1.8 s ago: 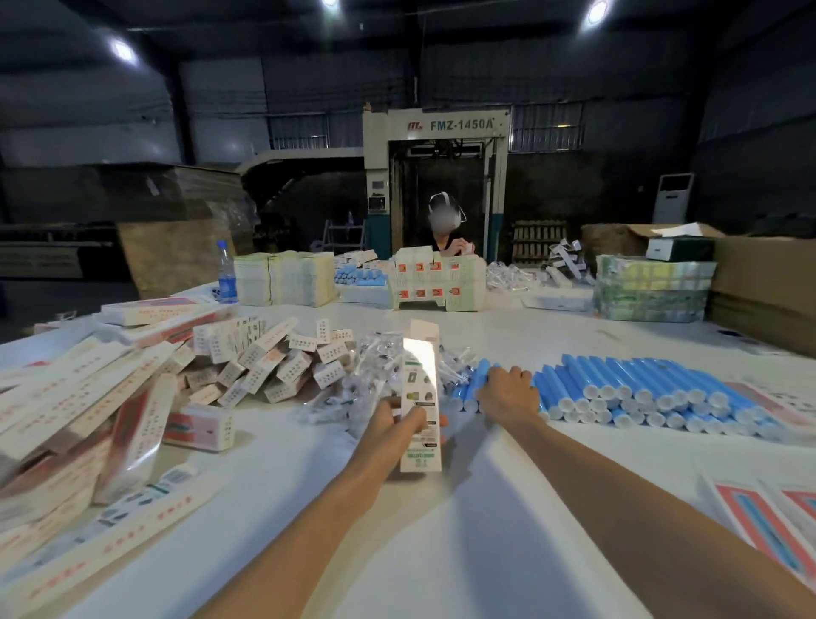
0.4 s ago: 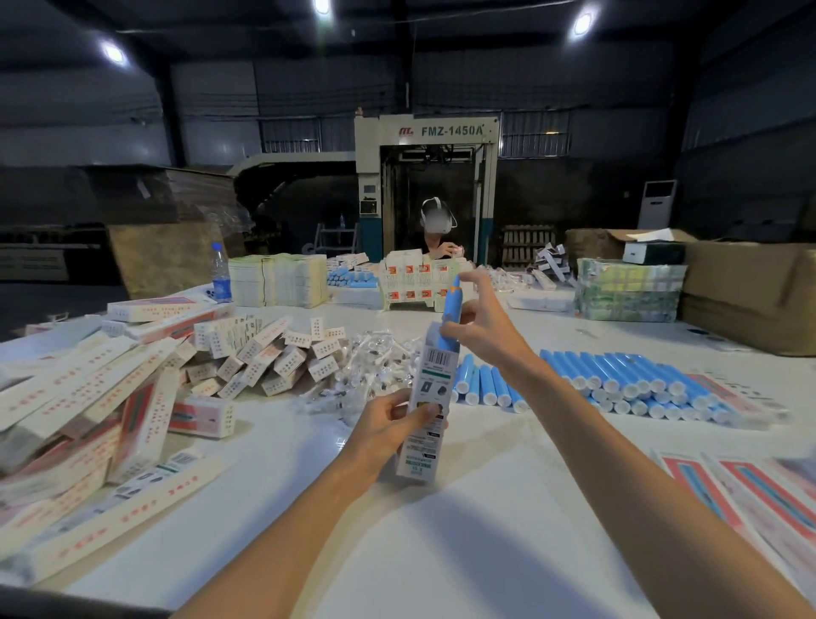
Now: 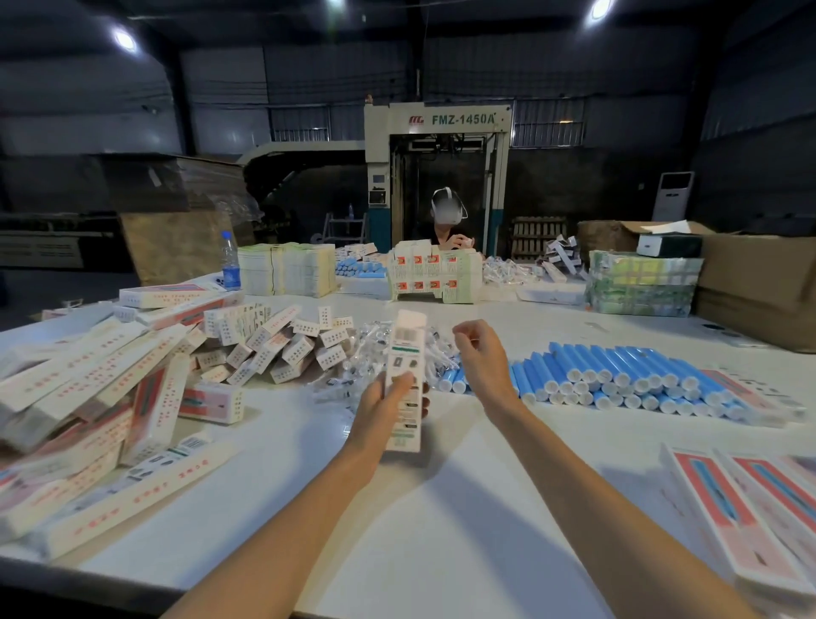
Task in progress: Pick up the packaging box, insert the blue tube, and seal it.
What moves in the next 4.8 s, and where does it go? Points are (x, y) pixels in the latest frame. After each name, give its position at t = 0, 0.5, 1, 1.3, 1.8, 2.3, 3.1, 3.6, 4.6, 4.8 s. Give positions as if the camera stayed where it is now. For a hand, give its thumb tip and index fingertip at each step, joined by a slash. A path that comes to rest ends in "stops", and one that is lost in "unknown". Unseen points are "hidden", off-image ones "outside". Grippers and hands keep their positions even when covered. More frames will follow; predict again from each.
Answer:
white and pink toothbrush box: (405, 385) (345, 376) (383, 378) (432, 398) (442, 405) (436, 397) (441, 420) (459, 433) (454, 435) (452, 435)
brush head in clear wrapper: hidden hidden (446, 350) (494, 314) (462, 305) hidden hidden hidden hidden hidden
left hand: (410, 376)/(412, 371) (338, 363)/(338, 362) (384, 367)/(376, 359) (442, 393)/(427, 380) (457, 402)/(439, 385) (445, 398)/(431, 383) (449, 407)/(436, 348) (474, 422)/(460, 362) (468, 421)/(452, 364) (467, 422)/(454, 364)
right hand: (459, 336)/(454, 332) (400, 391)/(374, 364) (444, 346)/(445, 341) (516, 304)/(522, 300) (452, 306)/(458, 292) (465, 332)/(463, 315) (448, 372)/(449, 356) (487, 350)/(480, 362) (476, 348)/(471, 355) (471, 359)/(467, 365)

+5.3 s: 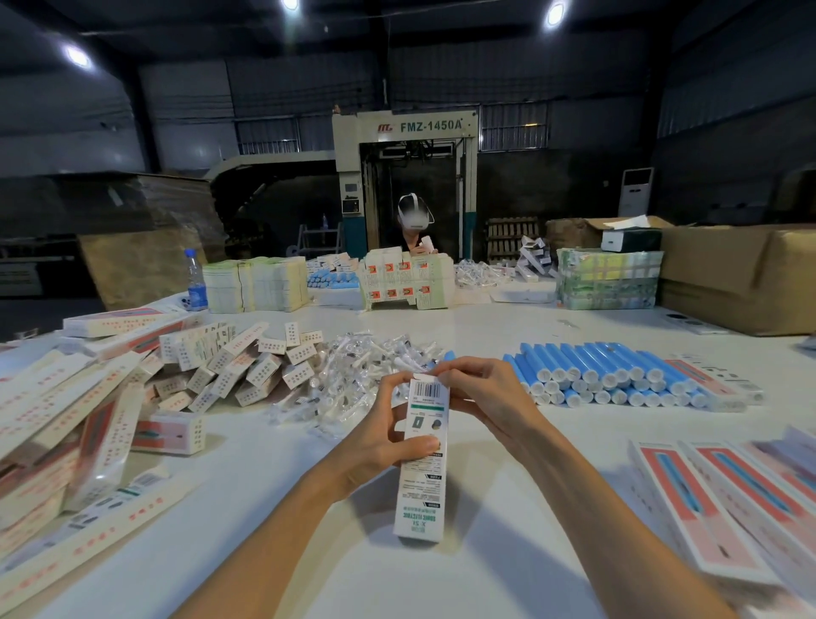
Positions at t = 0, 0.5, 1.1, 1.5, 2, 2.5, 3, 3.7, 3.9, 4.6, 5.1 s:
white and pink toothbrush box: (423, 457) (425, 453) (411, 461) (400, 462) (404, 463) (422, 425) (564, 407) outside (724, 484) stops
white and pink toothbrush box: (165, 433) (165, 433) (165, 433) (165, 433) (165, 433) (165, 433) (165, 433) (165, 433) (165, 433) (165, 433) (262, 416)
left hand: (437, 443)/(417, 379) (435, 435)/(419, 377) (404, 383)/(410, 372) (398, 382)/(399, 386) (404, 384)/(407, 388) (399, 391)/(388, 375) (431, 433)/(443, 424) (426, 442)/(443, 443) (423, 440)/(440, 446) (233, 420)/(240, 390) (237, 434)/(221, 397)
right hand: (441, 377)/(430, 379) (427, 380)/(419, 374) (418, 387)/(413, 383) (413, 390)/(415, 383) (419, 391)/(417, 395) (412, 381)/(401, 396) (546, 404)/(547, 386) (763, 446)/(785, 428) (615, 385)/(625, 400) (398, 420)/(384, 418) (388, 421)/(374, 420)

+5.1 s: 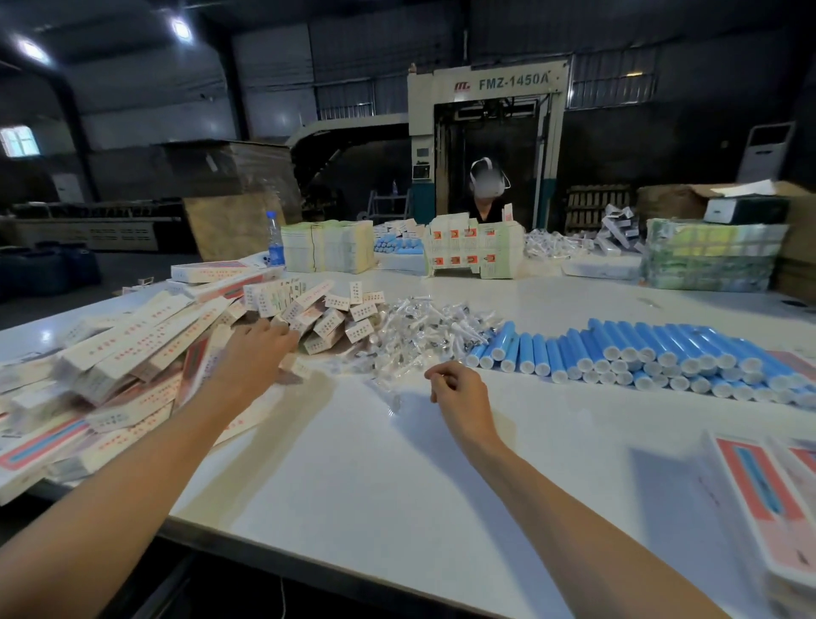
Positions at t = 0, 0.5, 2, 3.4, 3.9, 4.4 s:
white and pink toothbrush box: (324, 364) (415, 357) (427, 364) (340, 336) (374, 344) (444, 376)
brush head in clear wrapper: hidden hidden hidden hidden (414, 351) (470, 275)
left hand: (303, 377)/(291, 343) (389, 385)/(411, 384) (435, 363)/(424, 340) (339, 332)/(319, 321) (376, 335)/(355, 320) (453, 369)/(440, 349)
right hand: (439, 381)/(426, 378) (430, 346)/(418, 353) (549, 300)/(555, 289) (429, 358)/(414, 343) (420, 374)/(409, 352) (483, 259)/(489, 248)

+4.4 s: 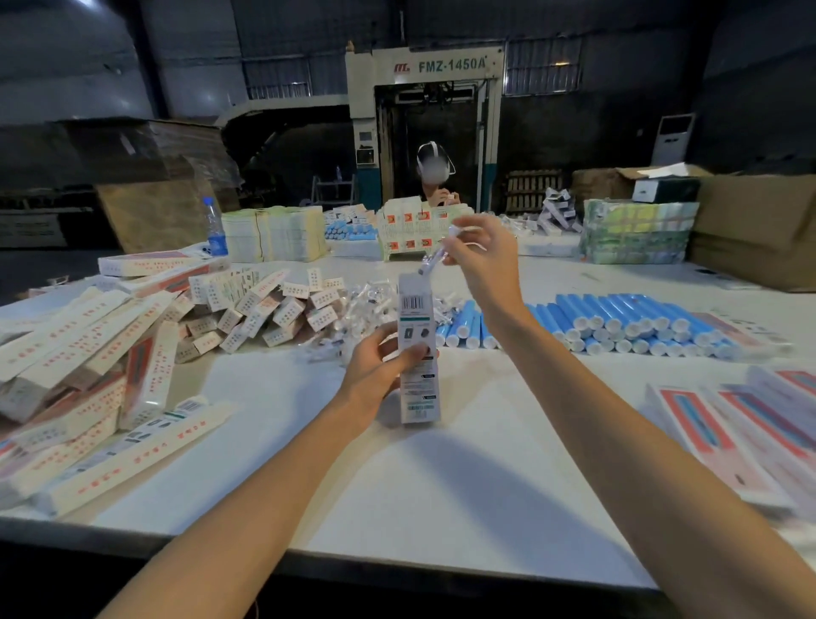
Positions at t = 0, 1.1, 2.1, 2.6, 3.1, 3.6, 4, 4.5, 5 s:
white and pink toothbrush box: (418, 355) (417, 359) (422, 368) (422, 370) (422, 367) (422, 368) (421, 369) (441, 348) (678, 370)
left hand: (425, 348)/(410, 330) (425, 347)/(398, 285) (431, 356)/(412, 299) (429, 355)/(410, 301) (431, 356)/(402, 294) (427, 357)/(403, 301) (428, 356)/(406, 305) (443, 338)/(412, 296) (501, 376)/(515, 362)
right hand: (450, 238)/(455, 226) (423, 319)/(422, 285) (437, 287)/(434, 286) (432, 291)/(429, 294) (433, 298)/(428, 300) (423, 307)/(423, 300) (425, 307)/(422, 301) (445, 321)/(425, 325) (657, 347)/(682, 357)

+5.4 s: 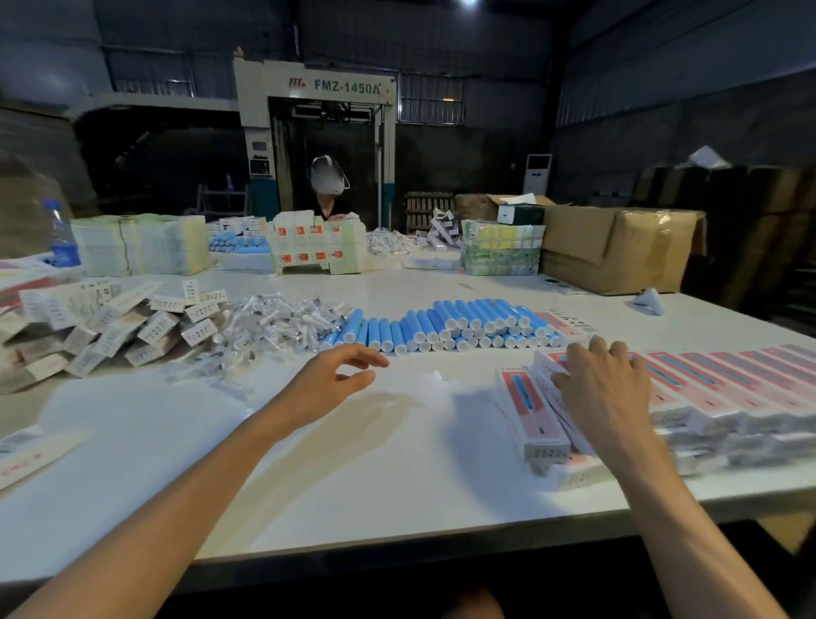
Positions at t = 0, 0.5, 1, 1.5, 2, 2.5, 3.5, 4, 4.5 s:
white and pink toothbrush box: (606, 383) (575, 376) stops
white and pink toothbrush box: (36, 457) (36, 457) outside (116, 424) (263, 379) (278, 368) (268, 364) (265, 364) (215, 363)
blue tube: hidden hidden hidden hidden hidden (458, 316) (288, 238) (279, 269) hidden
left hand: (371, 370)/(384, 363) (319, 385)/(333, 382) (31, 431)/(16, 424) (180, 378)/(145, 363) (287, 325)/(288, 340) (285, 335)/(289, 329) (289, 326)/(284, 313) (287, 325)/(278, 315) (216, 326)/(210, 319)
right hand: (556, 370)/(573, 356) (363, 331)/(363, 349) (318, 377)/(310, 387) (320, 374)/(313, 382) (414, 312)/(416, 309) (447, 325)/(446, 311) (280, 251)/(308, 206) (275, 294)/(275, 235) (315, 346)/(303, 336)

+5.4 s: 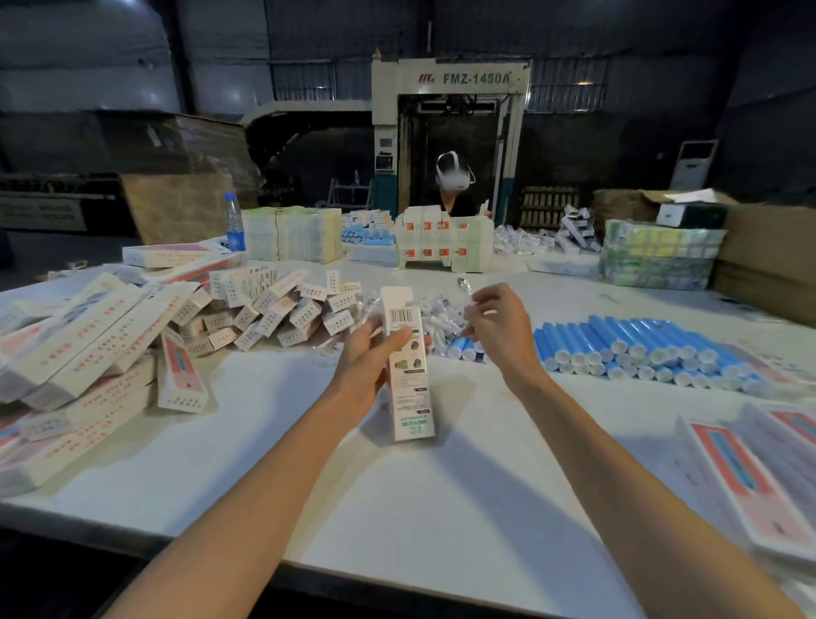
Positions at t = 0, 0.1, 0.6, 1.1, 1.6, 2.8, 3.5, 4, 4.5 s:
white and pink toothbrush box: (408, 370) (417, 372) (425, 372) (420, 373) (423, 374) (428, 400) (427, 408) (426, 412) (428, 394)
brush head in clear wrapper: (468, 294) (471, 279) (437, 277) hidden hidden hidden hidden hidden hidden
left hand: (408, 336)/(407, 320) (422, 339)/(416, 319) (437, 340)/(429, 315) (425, 338)/(409, 321) (429, 336)/(405, 298) (441, 353)/(433, 329) (446, 360)/(433, 330) (451, 364)/(435, 318) (437, 345)/(422, 319)
right hand: (474, 309)/(478, 300) (485, 290)/(485, 281) (432, 272)/(445, 247) (443, 289)/(436, 277) (435, 326)/(433, 303) (456, 315)/(457, 322) (455, 336)/(447, 333) (458, 338)/(447, 336) (440, 332)/(437, 322)

